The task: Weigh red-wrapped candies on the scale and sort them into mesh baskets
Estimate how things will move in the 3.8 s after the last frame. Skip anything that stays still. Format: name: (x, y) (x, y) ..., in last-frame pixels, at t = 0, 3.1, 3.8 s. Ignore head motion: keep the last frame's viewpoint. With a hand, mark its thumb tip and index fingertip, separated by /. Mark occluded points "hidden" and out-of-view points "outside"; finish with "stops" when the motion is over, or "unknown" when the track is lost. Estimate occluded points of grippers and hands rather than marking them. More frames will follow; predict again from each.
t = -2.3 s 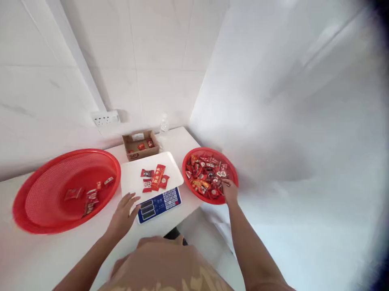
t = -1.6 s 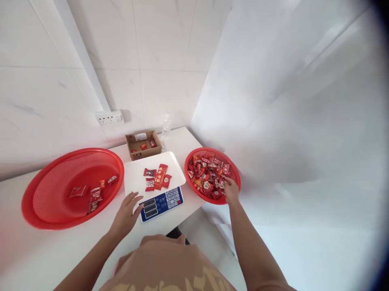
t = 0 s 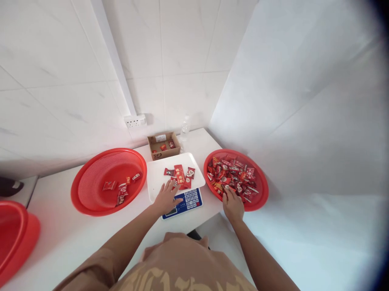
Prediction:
red mesh basket: (13, 241) (89, 182) (104, 182)
left hand: (182, 198)/(180, 185) (76, 203)/(73, 208) (132, 191)/(133, 188)

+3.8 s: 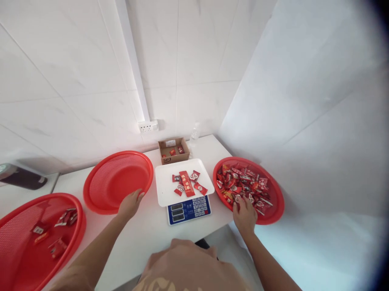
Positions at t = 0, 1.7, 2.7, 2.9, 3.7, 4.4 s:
bunch of red candies with long packet: (187, 184) (185, 186) (139, 172) (138, 174) (133, 181) (139, 184)
left hand: (143, 192)/(143, 190) (186, 181)/(185, 182) (148, 178)/(144, 177) unknown
right hand: (235, 202)/(236, 196) (187, 192)/(186, 185) (198, 188)/(196, 182) (198, 188)/(196, 182) (199, 187)/(196, 181) (197, 179)/(192, 175)

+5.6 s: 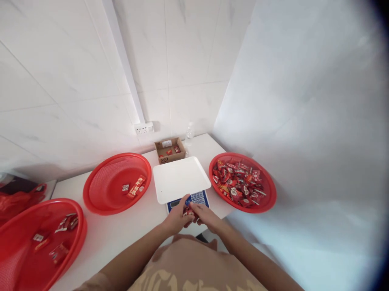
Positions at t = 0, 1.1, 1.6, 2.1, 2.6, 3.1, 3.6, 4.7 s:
red candy with white emblem: (190, 212) (120, 177) (120, 182) (124, 179) stops
red and black candy: (187, 212) (122, 183) (122, 188) (121, 193) (121, 199) stops
orange and red snack packet: hidden (225, 189) (225, 189) (225, 189) (229, 188) (210, 185) (194, 186) (193, 167)
dark red candy with white emblem: hidden hidden hidden hidden hidden (217, 187) (202, 199) (206, 201)
left hand: (194, 214)/(188, 194) (119, 179)/(121, 176) (119, 183)/(120, 180) (147, 180)/(148, 176) (176, 193)/(175, 192) (191, 190)/(192, 191) (194, 192)/(193, 188) (188, 184)/(184, 183)
right hand: (189, 201)/(189, 211) (242, 193)/(241, 188) (243, 194)/(243, 186) (245, 188)/(244, 182) (231, 194)/(233, 184) (211, 192)/(211, 181) (199, 193)/(198, 188) (201, 192)/(202, 190)

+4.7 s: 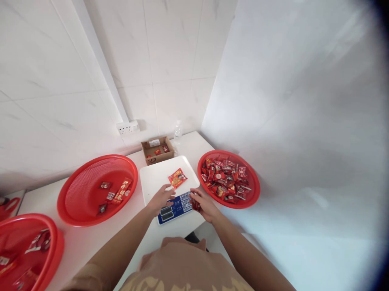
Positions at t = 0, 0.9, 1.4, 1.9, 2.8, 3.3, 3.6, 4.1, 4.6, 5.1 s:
dark red candy with white emblem: (195, 202) (188, 187) (185, 180) stops
red candy with round label: hidden hidden hidden hidden hidden (182, 182) (182, 181) (177, 185) stops
left hand: (176, 186)/(172, 185) (172, 199)/(174, 189) (174, 192)/(176, 182) (175, 205)/(176, 196) (171, 208)/(173, 201) (174, 208)/(175, 198) (178, 205)/(179, 191) (178, 200)/(178, 188) (172, 203)/(172, 192) (160, 207)/(160, 200)

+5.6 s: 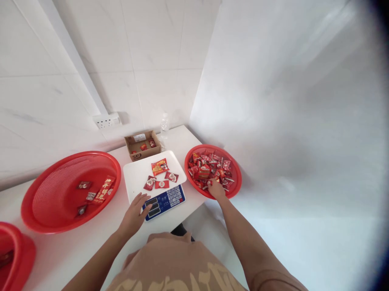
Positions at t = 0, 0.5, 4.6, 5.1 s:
red mesh basket: (71, 191) (71, 191) (82, 185) (84, 178)
red candy with round label: (210, 184) (166, 176) (158, 176) (158, 176)
left hand: (149, 204)/(150, 198) (151, 206)/(153, 200) (54, 213)/(37, 211) (59, 202)/(56, 202)
right hand: (210, 182)/(209, 181) (171, 176)/(171, 169) (202, 195)/(201, 189) (202, 195)/(202, 189)

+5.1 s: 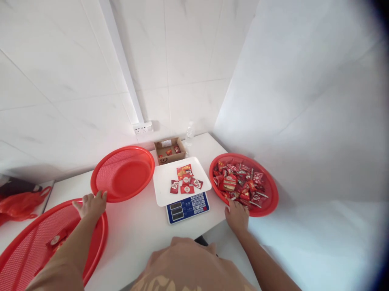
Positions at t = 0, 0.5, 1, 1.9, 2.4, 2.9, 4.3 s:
orange and red snack packet: (184, 171) (184, 171) (184, 171) (184, 171) (187, 172) (197, 183) (119, 183)
dark red candy with white emblem: (174, 187) (174, 187) (173, 185) (129, 173) stops
dark red candy with white emblem: (196, 184) (196, 184) (196, 184) (196, 184) (196, 184) (196, 189) (130, 179)
red candy with round label: (187, 189) (187, 189) (186, 185) (136, 166) stops
red candy with round label: (186, 179) (186, 179) (186, 179) (186, 179) (188, 177) (196, 186) (126, 181)
left hand: (106, 191)/(103, 191) (168, 190)/(167, 180) (188, 188)/(189, 182) (160, 170)/(155, 160) (190, 178)/(189, 168) (200, 184)/(197, 170) (138, 188)/(137, 189)

